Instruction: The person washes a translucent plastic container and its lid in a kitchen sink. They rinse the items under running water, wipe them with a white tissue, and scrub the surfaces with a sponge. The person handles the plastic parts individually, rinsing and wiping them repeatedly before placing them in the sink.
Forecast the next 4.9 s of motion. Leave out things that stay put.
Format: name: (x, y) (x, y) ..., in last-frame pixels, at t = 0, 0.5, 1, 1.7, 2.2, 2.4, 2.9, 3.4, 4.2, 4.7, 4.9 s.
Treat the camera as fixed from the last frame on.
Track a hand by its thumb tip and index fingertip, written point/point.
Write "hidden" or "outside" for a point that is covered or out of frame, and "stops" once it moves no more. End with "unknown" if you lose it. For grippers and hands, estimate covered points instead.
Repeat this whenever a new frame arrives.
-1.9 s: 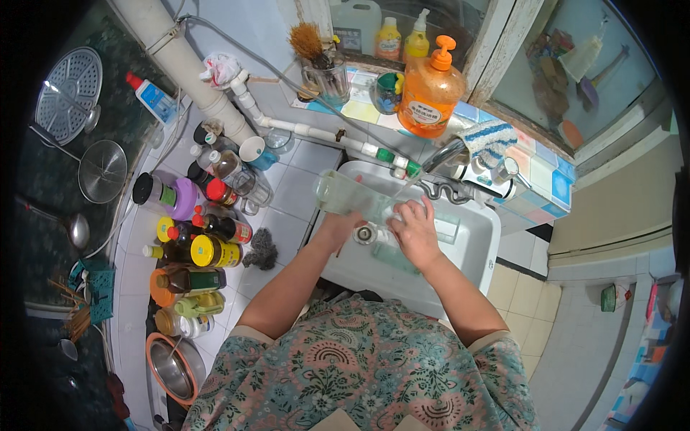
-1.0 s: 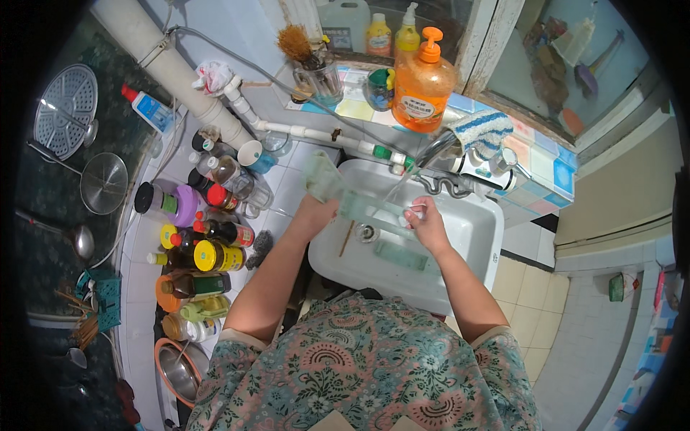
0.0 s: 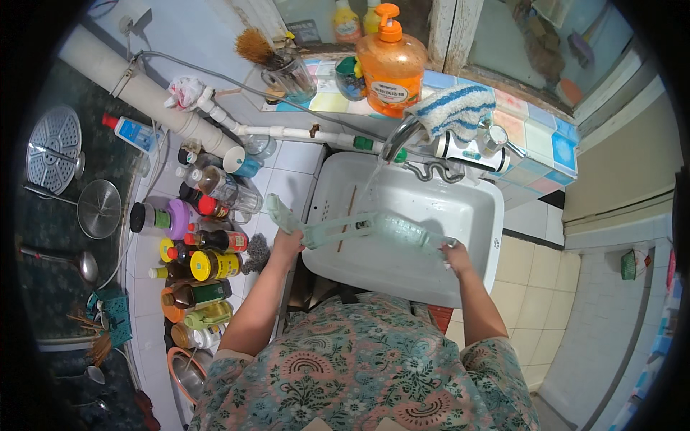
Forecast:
translucent green plastic lid frame: (350, 227) (384, 232) (396, 232) (380, 230) (373, 221) (376, 223) (375, 227) (372, 219) (371, 209) (367, 221) (365, 222)
crumpled white tissue: (447, 254) (455, 277) (436, 256) (416, 237) (393, 193) (388, 197) (393, 199) (410, 186) (377, 185) (354, 199) (353, 201)
left hand: (301, 233)/(291, 210) (334, 229)/(333, 207) (371, 242)/(378, 207) (374, 235)/(379, 202) (367, 225)/(378, 200) (368, 225)/(376, 201) (376, 229)/(385, 206) (367, 228)/(378, 201) (379, 227)/(383, 199) (379, 222)/(384, 196) (383, 221)/(388, 196)
right hand: (443, 244)/(443, 245) (454, 251)/(448, 253) (423, 226)/(419, 233) (399, 200)/(399, 206) (383, 195)/(387, 175) (378, 201)/(379, 186) (385, 203)/(387, 190) (421, 202)/(400, 194) (385, 198)/(382, 184) (377, 214)/(362, 202) (372, 219)/(358, 202)

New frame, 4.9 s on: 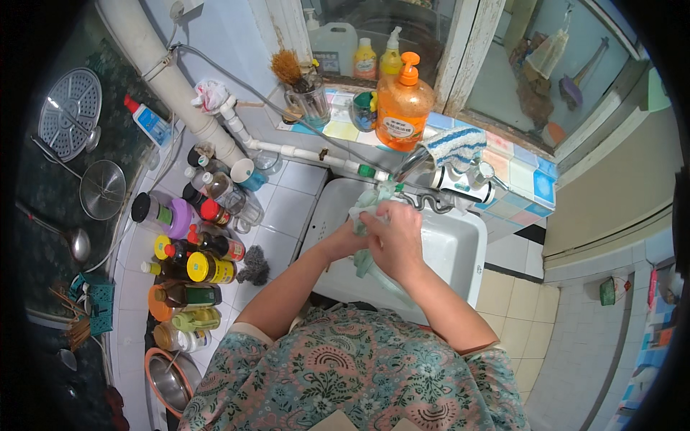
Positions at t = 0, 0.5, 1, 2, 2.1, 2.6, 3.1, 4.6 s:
translucent green plastic lid frame: (365, 239) (374, 218) (367, 222) (359, 231) (372, 240) (370, 246) (376, 243) (371, 238)
crumpled white tissue: (360, 217) hidden hidden (375, 232) (411, 223) (408, 215) (406, 207) (384, 208)
left hand: (383, 238)/(387, 218) (377, 236)/(380, 209) (375, 236)/(378, 218) (358, 233)/(358, 213) (354, 233)/(353, 213) (352, 240)/(356, 215) (366, 241)/(371, 214) (369, 208)/(372, 199)
right hand: (375, 234)/(365, 217) (382, 233)/(378, 222) (387, 230)/(374, 217) (379, 237)/(380, 231) (394, 222)/(397, 216) (384, 219)/(388, 203) (395, 216)/(401, 207) (390, 215)/(382, 199)

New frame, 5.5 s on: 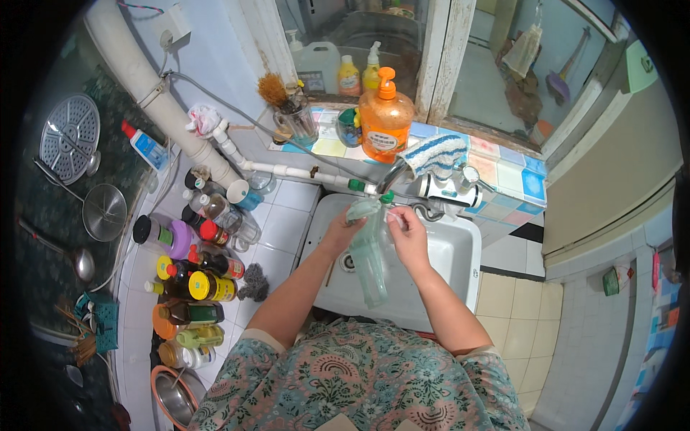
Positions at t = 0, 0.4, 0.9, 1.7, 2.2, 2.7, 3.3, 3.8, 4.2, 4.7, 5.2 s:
crumpled white tissue: (398, 220) (376, 212) (386, 236) (389, 216) (389, 220) (379, 219) (381, 221) (393, 224) (376, 217) (373, 219) (394, 222)
left hand: (366, 220)/(367, 208) (366, 222)/(368, 215) (369, 229)/(370, 215) (362, 224)/(364, 213) (366, 228)/(368, 217) (365, 226)/(369, 216) (364, 230)/(369, 215) (356, 223)/(360, 211) (353, 226)/(355, 210) (354, 236)/(361, 226) (351, 227)/(354, 214)
right hand: (389, 218)/(392, 214) (376, 218)/(375, 211) (380, 220)/(380, 211) (377, 214)/(382, 216) (384, 222)/(383, 212) (388, 227)/(377, 212) (378, 224)/(380, 212) (385, 227)/(389, 218) (373, 220)/(370, 206) (379, 225)/(369, 210) (390, 226)/(390, 217)

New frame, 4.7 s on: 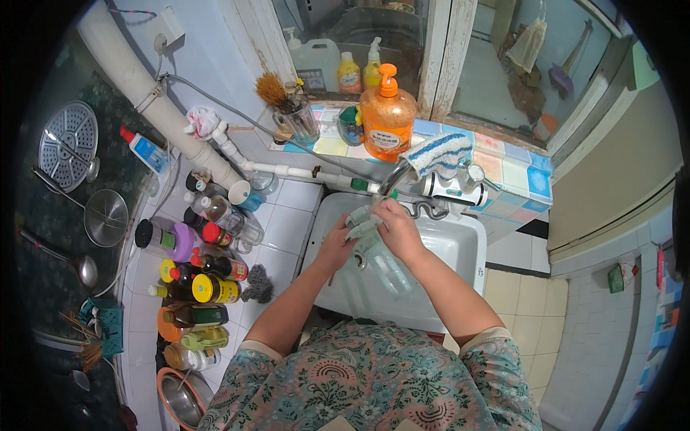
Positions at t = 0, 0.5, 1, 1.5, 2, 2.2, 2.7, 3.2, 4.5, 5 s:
translucent green plastic lid frame: (372, 248) (370, 251) (364, 253) (343, 243) (332, 231) (326, 228) (321, 216) (326, 221) (337, 232) (333, 239)
crumpled white tissue: (376, 220) (398, 222) (434, 219) (466, 215) (472, 213) (457, 218) (452, 222) (437, 231) (378, 214) (365, 229)
left hand: (358, 237)/(365, 226) (355, 227)/(357, 214) (356, 227)/(358, 214) (333, 225)/(337, 210) (319, 220)/(324, 202) (313, 218)/(318, 201) (315, 214)/(319, 200) (307, 209)/(310, 191) (320, 205)/(326, 195) (325, 211)/(329, 200)
right hand: (383, 226)/(372, 210) (394, 227)/(394, 217) (379, 236)/(368, 220) (465, 203)/(470, 203) (481, 200)/(491, 188) (466, 206)/(481, 191) (458, 212)/(478, 195) (445, 223)/(456, 215) (371, 217)/(369, 202) (362, 229)/(356, 218)

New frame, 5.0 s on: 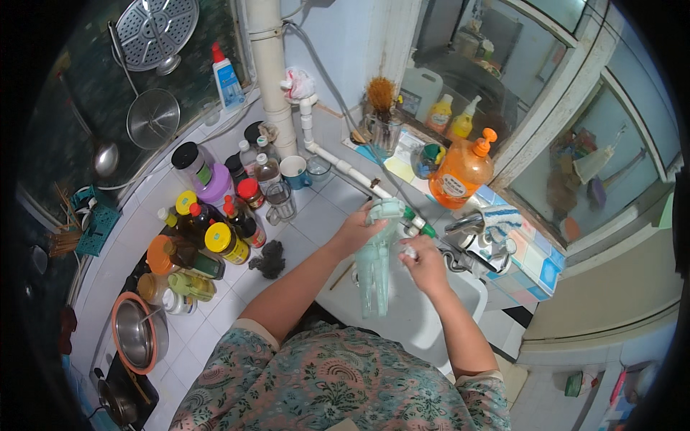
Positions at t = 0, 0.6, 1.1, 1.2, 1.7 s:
translucent green plastic lid frame: (377, 250) (385, 260) (391, 269) (393, 274) (420, 291)
crumpled white tissue: (409, 253) (407, 246) (451, 257) (459, 259) (491, 267)
left hand: (384, 223)/(389, 215) (391, 232)/(398, 221) (405, 260)/(415, 243) (400, 262)/(408, 250) (425, 280)/(437, 270)
right hand: (406, 253)/(406, 241) (389, 254)/(400, 229) (398, 260)/(404, 247) (403, 268)/(411, 253) (498, 260)/(491, 262)

